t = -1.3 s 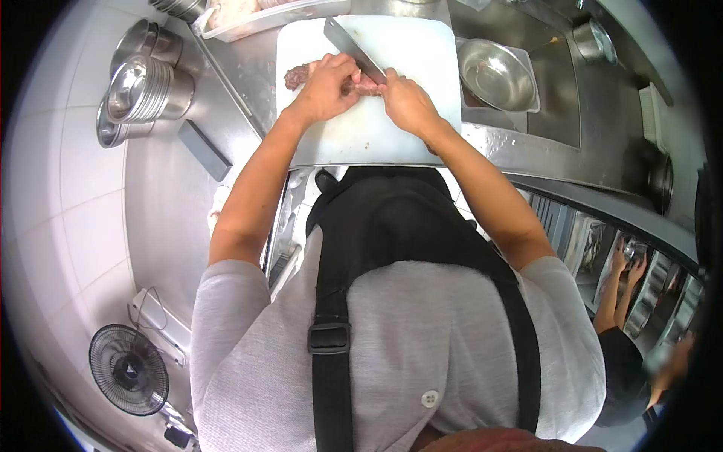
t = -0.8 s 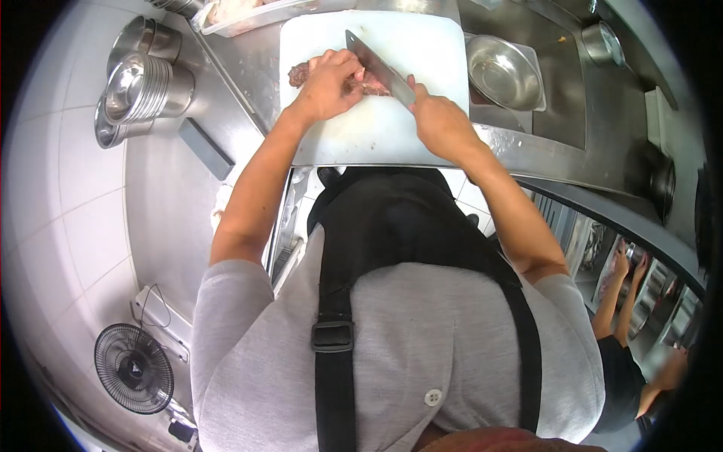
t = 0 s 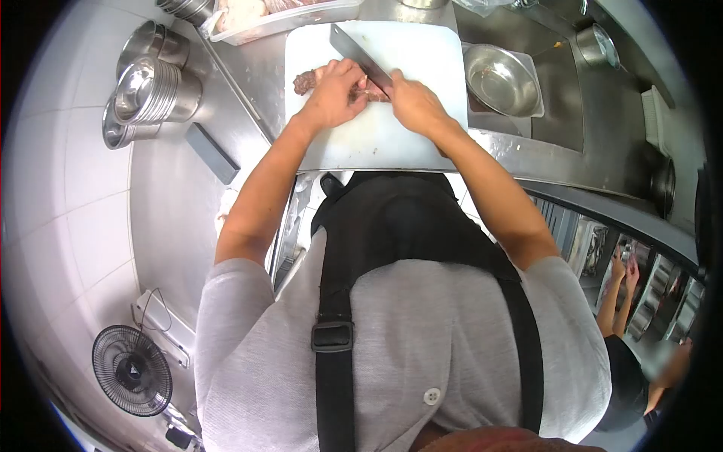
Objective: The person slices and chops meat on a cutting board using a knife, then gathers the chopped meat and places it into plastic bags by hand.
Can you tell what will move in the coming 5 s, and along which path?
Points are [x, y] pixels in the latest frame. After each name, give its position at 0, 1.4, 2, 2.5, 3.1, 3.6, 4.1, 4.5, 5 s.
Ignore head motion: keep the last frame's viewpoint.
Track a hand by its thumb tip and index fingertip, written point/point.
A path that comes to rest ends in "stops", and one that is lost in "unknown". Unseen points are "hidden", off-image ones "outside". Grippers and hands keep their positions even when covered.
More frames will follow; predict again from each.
large knife with wooden handle: [376, 73] [381, 81] [393, 91] [366, 73] [387, 91] [377, 83] [373, 81] [394, 100] [370, 80]
right hand: [388, 90]/[397, 83] [396, 95]/[404, 90] [411, 108]/[412, 86] [380, 95]/[383, 72] [399, 116]/[416, 90] [389, 111]/[402, 95] [388, 104]/[395, 76] [411, 127]/[427, 127] [382, 107]/[393, 79]

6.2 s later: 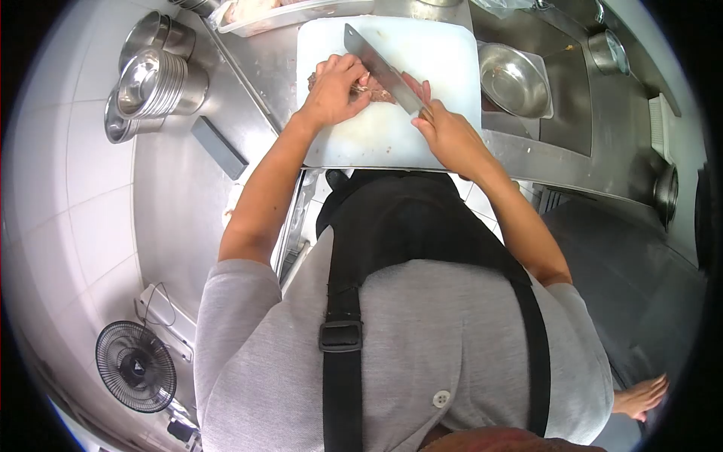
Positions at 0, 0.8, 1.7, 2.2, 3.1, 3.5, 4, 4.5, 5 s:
large knife with wooden handle: [401, 90] [392, 85] [383, 80] [383, 86] [396, 98] [379, 87] [368, 76] [371, 75] [379, 77]
left hand: [366, 94]/[361, 82] [355, 92]/[351, 79] [356, 91]/[354, 80] [357, 92]/[353, 81] [356, 96]/[353, 82] [356, 97]/[354, 86] [373, 87]/[362, 65] stops
right hand: [415, 120]/[427, 104] [406, 116]/[419, 90] [396, 103]/[407, 74] [395, 121]/[409, 114] [414, 128]/[425, 121] [396, 119]/[407, 110] [383, 109]/[378, 72] [390, 103]/[385, 68] [395, 103]/[395, 69]

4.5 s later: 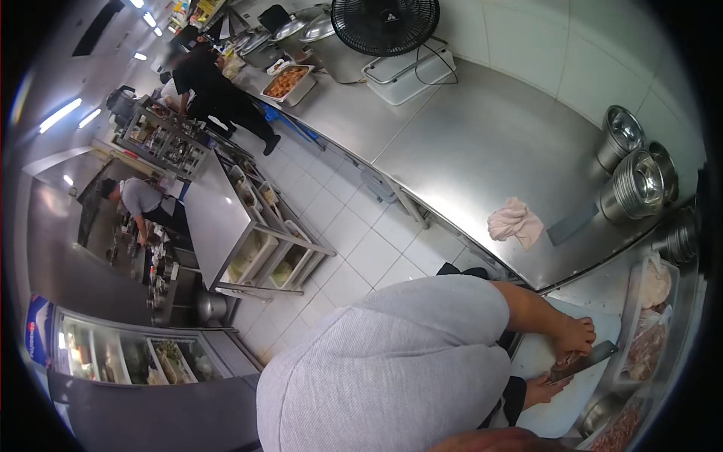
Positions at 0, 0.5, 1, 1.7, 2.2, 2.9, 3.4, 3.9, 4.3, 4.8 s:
large knife with wooden handle: [573, 367] [569, 372] [571, 375] [570, 374] [556, 394] [564, 381] [567, 377] [558, 390] [562, 384] [557, 389]
left hand: [557, 364]/[579, 357] [556, 366]/[578, 359] [553, 370]/[576, 363] [566, 361]/[577, 362] [565, 361]/[575, 362] [566, 360]/[576, 361] [572, 351]/[577, 359] [574, 346]/[578, 356] stops
right hand: [550, 374]/[573, 378] [549, 378]/[568, 383] [547, 383]/[562, 390] [547, 385]/[556, 389] [536, 402]/[533, 408] [541, 386]/[540, 393] [543, 381]/[543, 387] [539, 396]/[540, 400] [542, 389]/[542, 395] [542, 396]/[548, 402]

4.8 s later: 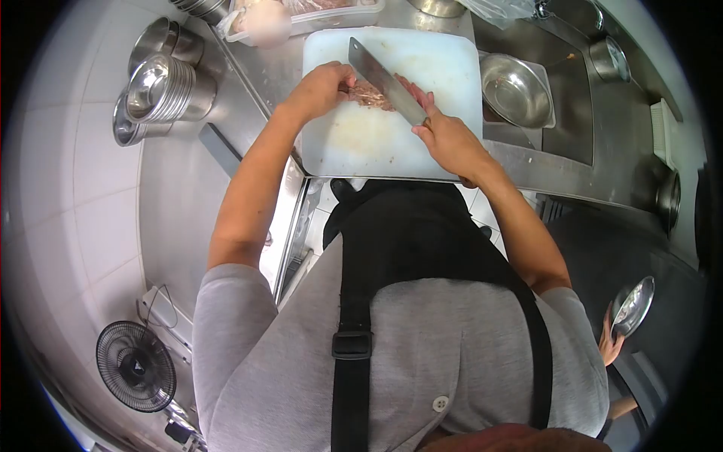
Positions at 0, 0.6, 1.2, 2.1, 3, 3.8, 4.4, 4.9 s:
large knife with wooden handle: [404, 103] [383, 90] [385, 90] [403, 104] [404, 106] [392, 91] [399, 102] [387, 95]
right hand: [417, 126]/[426, 105] [393, 123]/[406, 113] [397, 115]/[406, 103] [415, 129]/[425, 120] [418, 133]/[430, 118] [405, 118]/[416, 112] [408, 125]/[419, 119] [400, 121]/[412, 117]

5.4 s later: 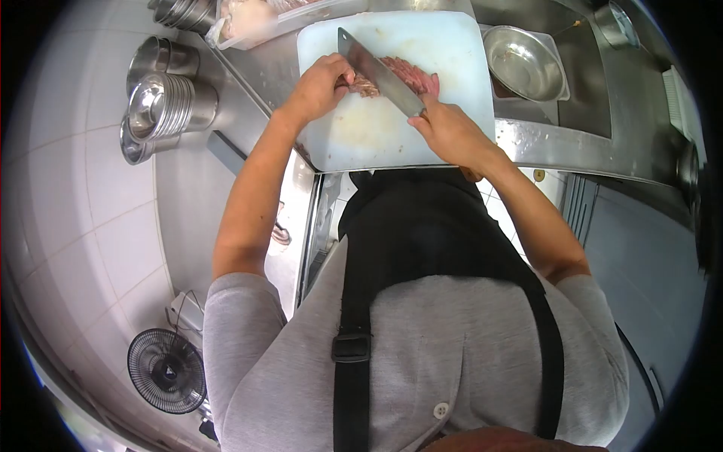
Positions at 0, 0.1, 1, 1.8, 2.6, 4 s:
large knife with wooden handle: [398, 92] [397, 90] [390, 90] [379, 92] stops
left hand: [344, 89]/[346, 79] [344, 88]/[345, 79] [343, 87]/[348, 81] [345, 97]/[344, 84] [355, 72]/[344, 61] [358, 84]/[359, 79]
right hand: [413, 119]/[426, 116] [411, 118]/[424, 113] [403, 118]/[417, 114] [395, 131]/[404, 119] [406, 131]/[407, 122] [401, 137]/[401, 120]

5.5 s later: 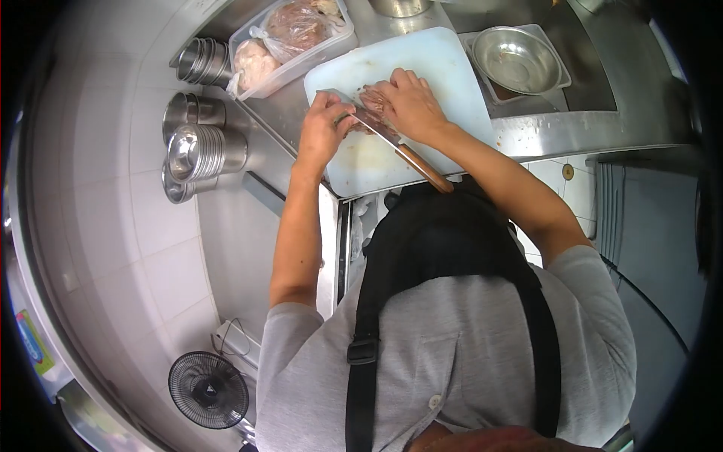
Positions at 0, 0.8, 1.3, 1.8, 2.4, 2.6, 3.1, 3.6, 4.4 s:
large knife with wooden handle: [382, 131] [382, 130] [390, 129] [380, 116] [391, 128] [390, 129] [373, 117] [368, 114] [368, 120]
left hand: [354, 123]/[351, 110] [353, 119]/[352, 106] [357, 115]/[354, 102] [353, 131]/[352, 123] [348, 129]/[351, 126] stops
right hand: [383, 111]/[374, 88] [388, 113]/[379, 88] [404, 150]/[406, 134] [400, 136]/[404, 116] [410, 150]/[416, 138] [409, 150]/[417, 141] [395, 140]/[402, 130] [385, 132]/[393, 119] [391, 141]/[395, 124]

